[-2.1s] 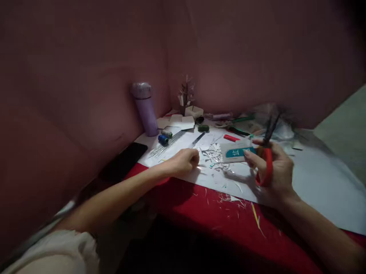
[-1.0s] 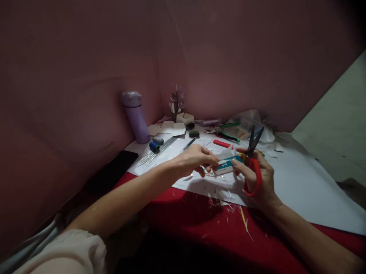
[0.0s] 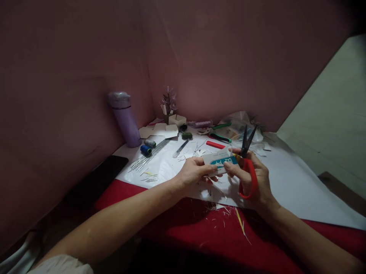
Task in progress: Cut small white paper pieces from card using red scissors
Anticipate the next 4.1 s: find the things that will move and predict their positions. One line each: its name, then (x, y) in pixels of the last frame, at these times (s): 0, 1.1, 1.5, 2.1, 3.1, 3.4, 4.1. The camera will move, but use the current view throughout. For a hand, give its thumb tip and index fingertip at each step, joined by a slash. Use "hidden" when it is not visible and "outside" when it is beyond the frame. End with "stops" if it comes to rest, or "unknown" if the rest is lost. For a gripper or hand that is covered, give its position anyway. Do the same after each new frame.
white card with teal label: (220, 162) (217, 167) (217, 169) (221, 172) (216, 173) (215, 173) (220, 173)
left hand: (221, 167)/(220, 168) (216, 164)/(217, 167) (215, 163)/(211, 171) (220, 163)/(217, 167) (217, 164)/(210, 167) (217, 164)/(210, 167) (224, 171)/(217, 165)

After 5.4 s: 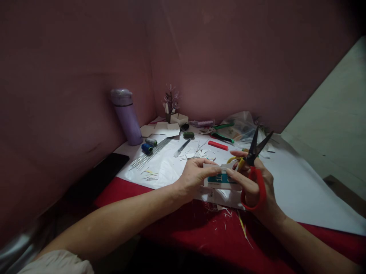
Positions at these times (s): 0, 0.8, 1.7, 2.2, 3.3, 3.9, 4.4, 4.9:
red and yellow handled scissors: (250, 167) (244, 168) (239, 165) (243, 163) (244, 165) (240, 165) (242, 164) (238, 167)
white card with teal label: (222, 177) (218, 183) (221, 178) (227, 183) (226, 183) (226, 183) (228, 185) (227, 186)
left hand: (224, 168)/(218, 168) (224, 174)/(218, 172) (221, 169)/(213, 171) (223, 169)/(217, 174) (223, 173)/(215, 176) (224, 174)/(215, 175) (216, 177)/(218, 175) (226, 179)/(217, 182)
right hand: (228, 167)/(233, 153) (225, 171)/(227, 157) (222, 167)/(225, 154) (224, 168)/(228, 153) (225, 166)/(227, 152) (223, 167)/(226, 155) (223, 168)/(226, 154) (221, 172)/(224, 156)

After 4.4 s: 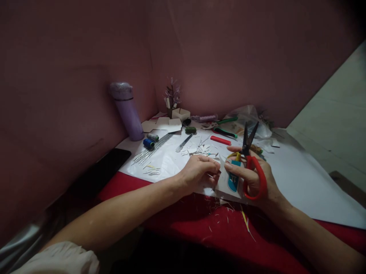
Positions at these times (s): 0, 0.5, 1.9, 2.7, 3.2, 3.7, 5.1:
red and yellow handled scissors: (246, 158) (242, 161) (236, 160) (228, 152) (231, 152) (233, 152) (201, 165)
white card with teal label: (231, 179) (230, 180) (217, 146) (213, 141) (216, 143) (216, 144) (194, 126)
left hand: (219, 171)/(221, 169) (229, 173)/(219, 176) (213, 147)/(206, 155) (210, 143)/(204, 152) (212, 146)/(207, 152) (213, 147)/(208, 151) (191, 131)/(188, 136)
right hand: (226, 162)/(230, 148) (224, 166)/(227, 150) (222, 153)/(227, 152) (209, 148)/(213, 148) unknown

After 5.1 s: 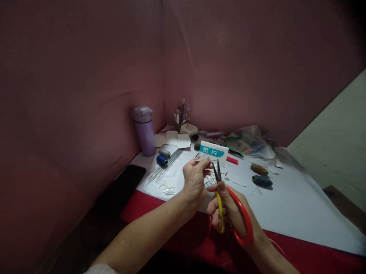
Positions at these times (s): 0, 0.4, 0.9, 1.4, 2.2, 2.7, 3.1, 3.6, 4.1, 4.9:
red and yellow handled scissors: (224, 194) (221, 193) (223, 194) (227, 196) (248, 217) (260, 213) (258, 213) (253, 211) (250, 210) (247, 207)
white card with teal label: (213, 153) (214, 154) (215, 155) (218, 158) (221, 158) (234, 168) (238, 172) (238, 172) (236, 172) (236, 175)
left hand: (210, 157)/(207, 161) (210, 157)/(206, 162) (213, 159)/(208, 162) (215, 162)/(210, 164) (217, 160)/(212, 164) (229, 170)/(221, 174) (230, 174)/(224, 177) (230, 174)/(225, 176) (229, 173)/(224, 176) (230, 176)/(224, 179)
right hand: (217, 181)/(210, 190) (216, 180)/(208, 186) (217, 181)/(213, 193) (215, 188)/(214, 198) (247, 207)/(226, 210) (259, 204)/(240, 215) (250, 211)/(247, 220) (244, 210)/(239, 217) (238, 212)/(236, 217) (239, 210)/(233, 205)

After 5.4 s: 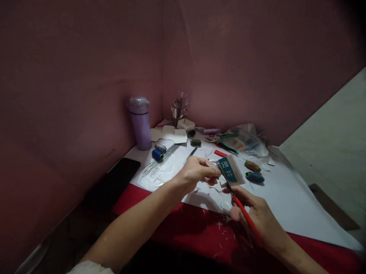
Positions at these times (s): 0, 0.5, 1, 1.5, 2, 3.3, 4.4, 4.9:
red and yellow handled scissors: (235, 199) (241, 178) (241, 174) (248, 181) (253, 181) (249, 182) stops
white card with teal label: (229, 170) (225, 167) (222, 164) stops
small white paper piece: hidden (209, 161) (220, 171) (224, 176) (227, 176) (226, 180) stops
left hand: (223, 173)/(217, 175) (217, 165)/(211, 165) (227, 173)/(220, 173) (231, 177)/(225, 178) (233, 177)/(226, 181) (231, 178)/(223, 181) (230, 175)/(223, 177) (232, 176)/(223, 180)
right hand: (230, 205)/(226, 199) (231, 177)/(231, 179) (232, 174)/(228, 169) (230, 181)/(232, 173) (234, 180)/(238, 172) (230, 181)/(233, 174) stops

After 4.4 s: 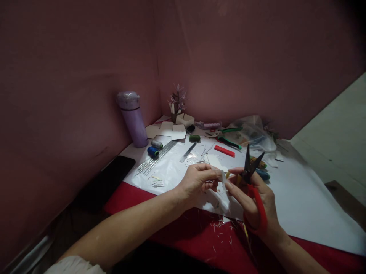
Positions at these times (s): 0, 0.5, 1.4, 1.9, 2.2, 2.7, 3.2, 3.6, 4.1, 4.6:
small white paper piece: (223, 178) (223, 178) (222, 178) (217, 171) (218, 174) (221, 174) (221, 174) (222, 175) (220, 177) (219, 177)

